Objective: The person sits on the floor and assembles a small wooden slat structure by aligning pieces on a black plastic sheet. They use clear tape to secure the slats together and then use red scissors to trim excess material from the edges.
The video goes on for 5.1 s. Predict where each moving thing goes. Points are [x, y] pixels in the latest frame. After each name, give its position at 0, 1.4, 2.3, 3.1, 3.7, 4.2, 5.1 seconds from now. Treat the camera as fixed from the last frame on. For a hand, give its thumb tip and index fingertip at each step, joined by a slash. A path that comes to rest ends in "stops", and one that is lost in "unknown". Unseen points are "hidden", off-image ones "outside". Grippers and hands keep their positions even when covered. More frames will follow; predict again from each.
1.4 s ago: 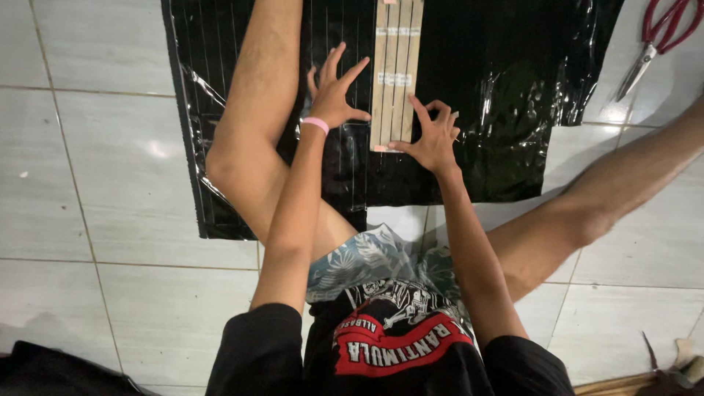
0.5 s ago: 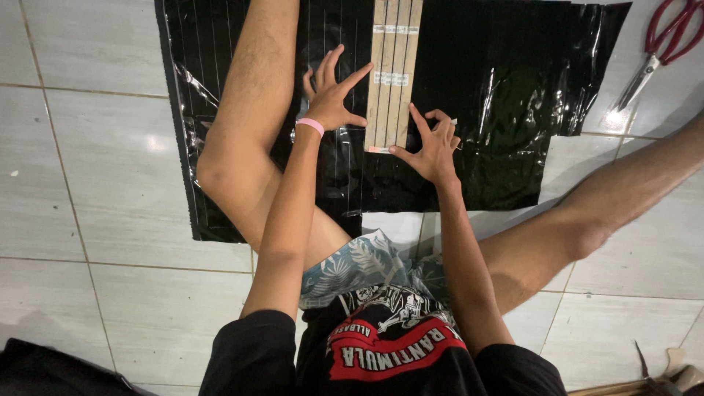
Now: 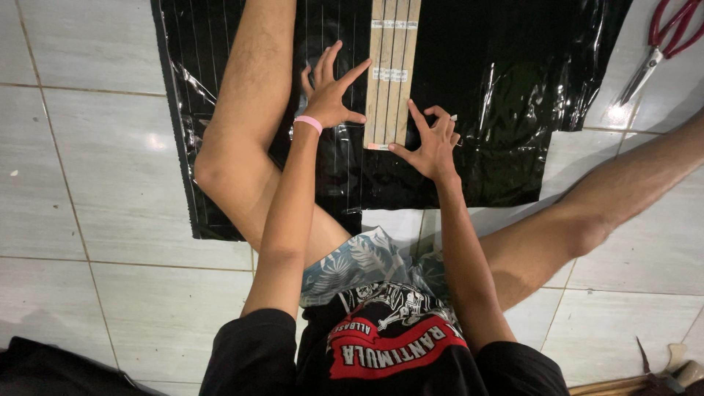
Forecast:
thin white marking pen: [453, 118] [449, 118] [433, 6] [372, 155] hidden hidden [419, 10]
left hand: [366, 128]/[371, 64] [368, 132]/[372, 51] [367, 105]/[402, 51] [369, 108]/[406, 47] [366, 108]/[398, 44] [366, 117]/[395, 47] [371, 131]/[392, 46]
right hand: [387, 151]/[410, 106] [385, 151]/[408, 106] [440, 9]/outside [388, 162]/[376, 156] [444, 84]/[435, 71] [422, 44]/[416, 38] [429, 16]/[424, 9]

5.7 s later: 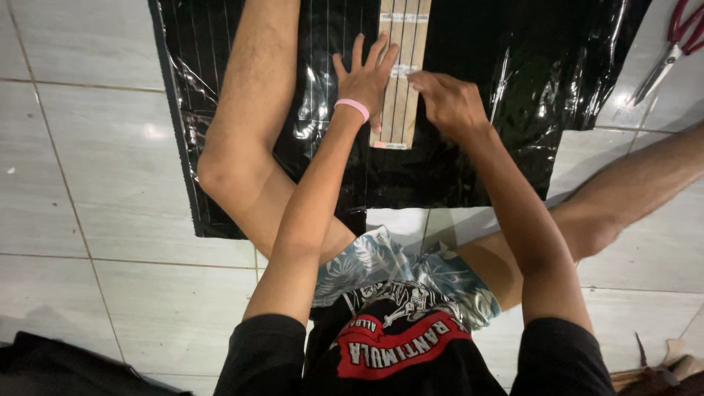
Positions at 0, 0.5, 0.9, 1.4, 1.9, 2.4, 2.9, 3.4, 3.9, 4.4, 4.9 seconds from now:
slatted wooden template with tape strips: [398, 68] [398, 68] [398, 68] [398, 68] [413, 76] [460, 103] [460, 103] [460, 103] [422, 107] [422, 97] [418, 86]
thin white marking pen: [411, 76] [407, 46] [402, 21] [404, 74] [425, 123] [656, 330] [617, 219] [593, 151] [522, 159] [481, 163] hidden
left hand: [378, 132]/[395, 46] [382, 134]/[392, 51] [383, 133]/[384, 56] [384, 131]/[382, 61] [389, 136]/[393, 65] [415, 137]/[406, 69] [394, 134]/[366, 107] [371, 137]/[342, 109] [354, 164]/[343, 138] [390, 127]/[383, 84] [389, 137]/[392, 70]
right hand: [426, 84]/[414, 80] [440, 51]/[426, 44] [417, 19]/[408, 13] [416, 80]/[403, 78] [435, 132]/[425, 129] [530, 336]/[527, 333] outside/[555, 394] [522, 173]/[534, 147] [417, 187]/[442, 140] [413, 176]/[433, 131] [408, 167]/[434, 120]

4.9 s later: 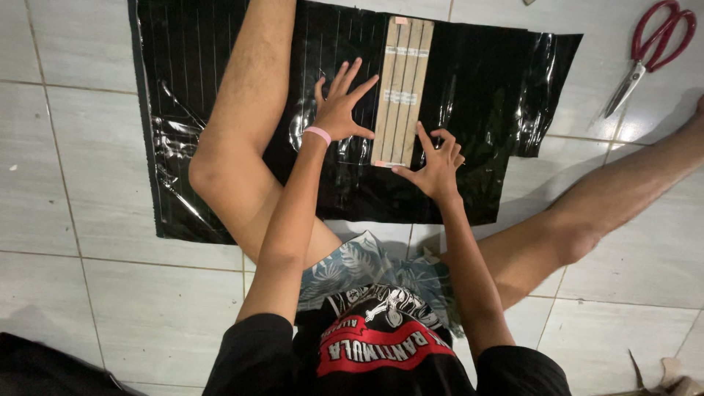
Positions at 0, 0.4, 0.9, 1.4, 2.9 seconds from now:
left hand: [375, 142]/[379, 78] [372, 144]/[380, 76] [370, 145]/[380, 78] [371, 145]/[379, 76] [373, 112]/[409, 81]
right hand: [393, 172]/[419, 128] [389, 171]/[416, 126] [389, 169]/[416, 126] [389, 168]/[417, 126] [473, 91]/[476, 79]

